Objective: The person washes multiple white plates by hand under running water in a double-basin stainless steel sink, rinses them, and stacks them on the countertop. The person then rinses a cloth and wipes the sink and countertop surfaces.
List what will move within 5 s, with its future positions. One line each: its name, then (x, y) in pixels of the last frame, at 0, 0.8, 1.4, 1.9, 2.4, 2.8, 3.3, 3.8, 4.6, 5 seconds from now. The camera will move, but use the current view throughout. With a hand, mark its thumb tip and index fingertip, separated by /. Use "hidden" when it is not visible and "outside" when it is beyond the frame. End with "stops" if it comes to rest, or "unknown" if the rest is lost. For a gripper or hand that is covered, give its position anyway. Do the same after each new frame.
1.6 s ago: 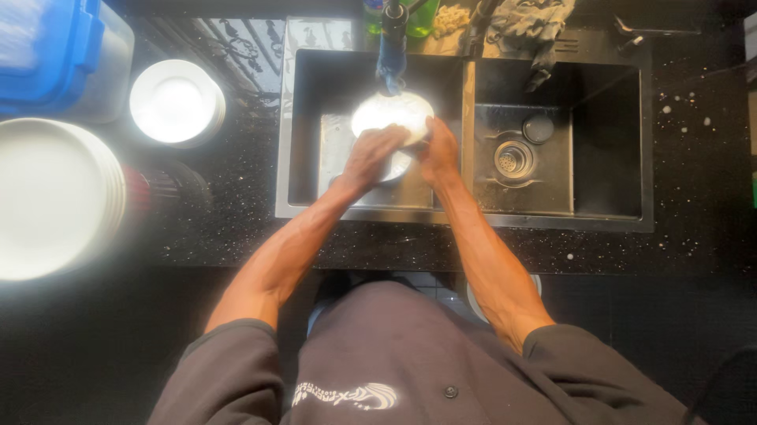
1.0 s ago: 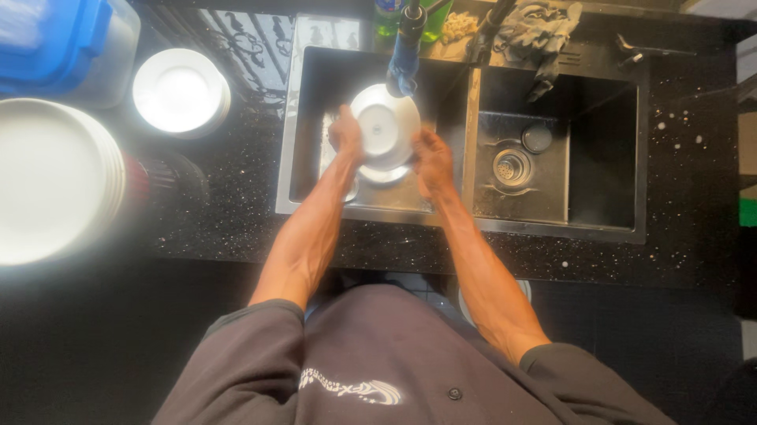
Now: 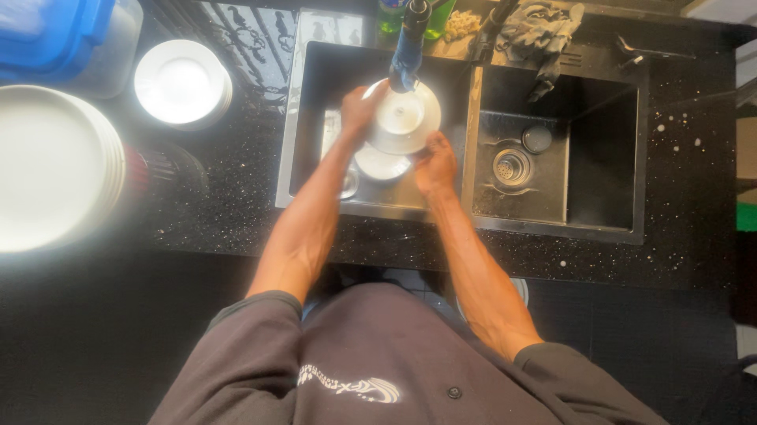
small white plate: (401, 117) (379, 108) (388, 129) (398, 112) (399, 119) (402, 123) (388, 118) (398, 120) stops
left hand: (381, 83)/(380, 90) (352, 96)/(349, 94) (367, 100)/(361, 106) (418, 143)/(422, 119) (368, 89)/(382, 92) (360, 100)/(385, 99) (358, 100)/(362, 99) (359, 92)/(364, 103) (380, 87)/(364, 87) (365, 104)/(377, 105)
right hand: (432, 136)/(428, 129) (395, 158)/(398, 133) (410, 139)/(407, 132) (427, 128)/(423, 118) (430, 128)/(421, 123) (388, 120)/(387, 98) (419, 138)/(431, 119) (424, 134)/(425, 120) (421, 136)/(427, 123) (402, 100)/(430, 77)

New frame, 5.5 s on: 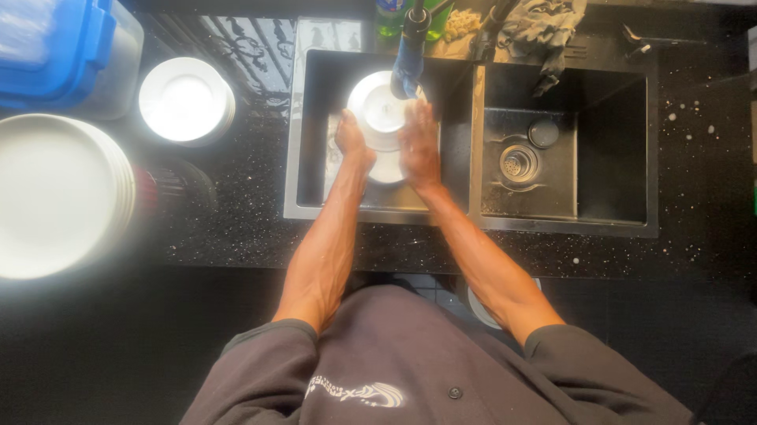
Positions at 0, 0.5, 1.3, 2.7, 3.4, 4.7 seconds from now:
small white plate: (386, 110) (389, 124) (404, 125) (355, 121) (310, 116) (189, 97)
small white plate: (387, 166) (387, 166) (387, 166) (387, 166) (387, 166) (344, 156)
left hand: (346, 111)/(356, 109) (360, 104)/(376, 105) (393, 109)/(363, 97) (318, 146)/(312, 113) (234, 150)/(226, 132) (238, 138)/(235, 127)
right hand: (404, 130)/(409, 103) (404, 134)/(406, 124) (428, 139)/(436, 115) (394, 183)/(394, 175) (301, 146)/(297, 136) (377, 155)/(401, 141)

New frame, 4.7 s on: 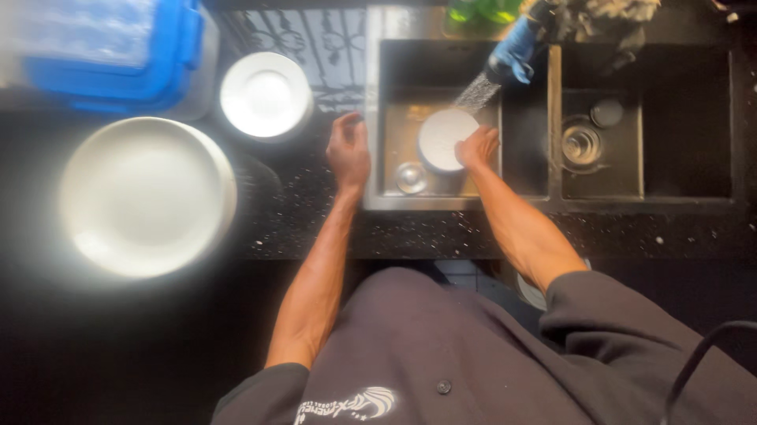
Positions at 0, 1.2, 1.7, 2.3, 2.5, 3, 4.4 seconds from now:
small white plate: (448, 139) (497, 133) (518, 107) (515, 105) (502, 106) (516, 109) (501, 101)
left hand: (359, 124)/(354, 114) (503, 131)/(499, 105) (499, 113)/(490, 81) (465, 92)/(471, 91) (462, 92)/(462, 92) (493, 92)/(483, 90) (452, 106)/(458, 102)
right hand: (459, 141)/(483, 126) (509, 145)/(511, 138) (539, 107)/(530, 103) (491, 140)/(477, 116) (510, 124)/(512, 98) (537, 119)/(554, 90) (516, 131)/(508, 111)

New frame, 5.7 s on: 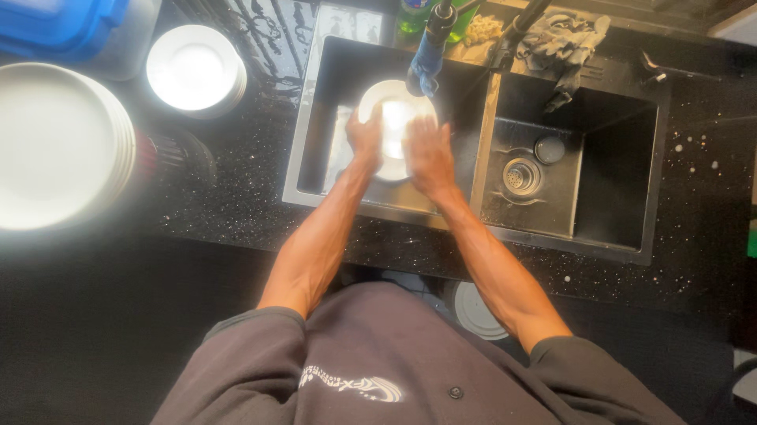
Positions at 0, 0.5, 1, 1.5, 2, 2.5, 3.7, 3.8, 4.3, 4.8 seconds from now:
small white plate: (396, 119) (400, 115) (394, 134) (411, 123) (404, 126) (411, 122) (395, 118) (391, 123) (378, 149) (354, 168)
left hand: (380, 107)/(377, 102) (388, 104)/(385, 99) (418, 116)/(411, 87) (400, 143)/(417, 132) (370, 109)/(372, 108) (433, 162)/(437, 134) (366, 108)/(367, 104) (365, 112)/(366, 107) (352, 134)/(365, 132) (341, 138)/(352, 133)
right hand: (405, 144)/(409, 119) (421, 145)/(427, 117) (426, 125)/(424, 112) (447, 121)/(435, 116) (433, 137)/(429, 136) (436, 141)/(435, 134) (404, 163)/(402, 139) (413, 156)/(423, 132) (402, 152)/(400, 142) (379, 191)/(368, 183)

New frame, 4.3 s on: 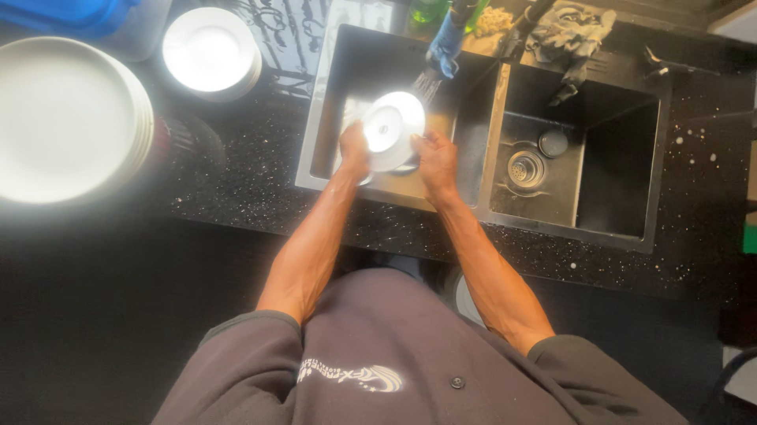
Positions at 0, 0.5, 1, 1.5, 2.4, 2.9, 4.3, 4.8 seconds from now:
small white plate: (390, 131) (357, 147) (354, 150) (297, 109) outside outside outside outside
small white plate: (403, 164) (403, 164) (403, 164) (403, 164) (403, 164) (403, 164) (379, 123) (378, 110)
left hand: (362, 120)/(375, 119) (353, 121)/(363, 117) (356, 135)/(351, 128) (285, 114)/(288, 103) (131, 48)/(95, 32) (120, 45)/(82, 27) (300, 119)/(296, 104) (362, 128)/(364, 117)
right hand: (413, 137)/(411, 127) (389, 173)/(379, 164) (397, 161)/(409, 147) (361, 113)/(357, 87) (183, 8)/outside (178, 24)/(193, 12) (400, 137)/(407, 136) (400, 121)/(408, 112)

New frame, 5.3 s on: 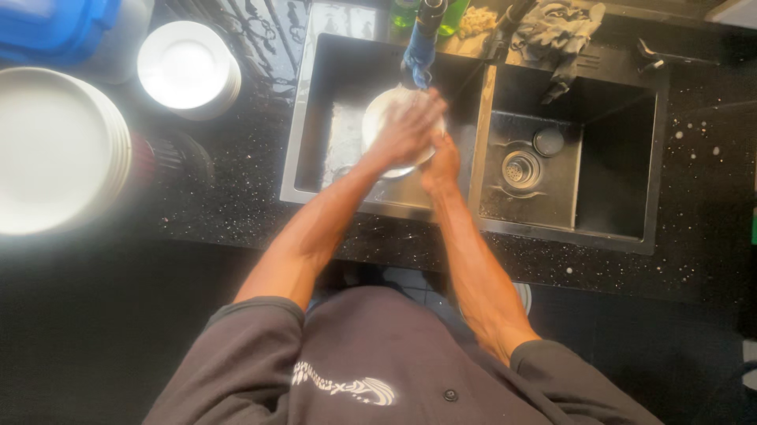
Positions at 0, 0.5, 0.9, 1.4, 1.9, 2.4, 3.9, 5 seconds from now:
small white plate: (401, 125) (412, 131) (409, 123) (411, 132) (428, 116) (412, 118) (397, 133) (416, 133)
left hand: (429, 136)/(430, 102) (392, 110)/(380, 100) (374, 106)/(385, 109) (398, 116)/(379, 103) (423, 157)/(423, 124) (433, 159)/(447, 128) (407, 100)/(398, 91) (380, 104)/(402, 109)
right hand: (437, 136)/(434, 123) (441, 134)/(438, 127) (365, 157)/(375, 113) (441, 135)/(441, 117) (462, 129)/(464, 111) (449, 133)/(451, 119) (420, 140)/(417, 130) (404, 125)/(411, 101)

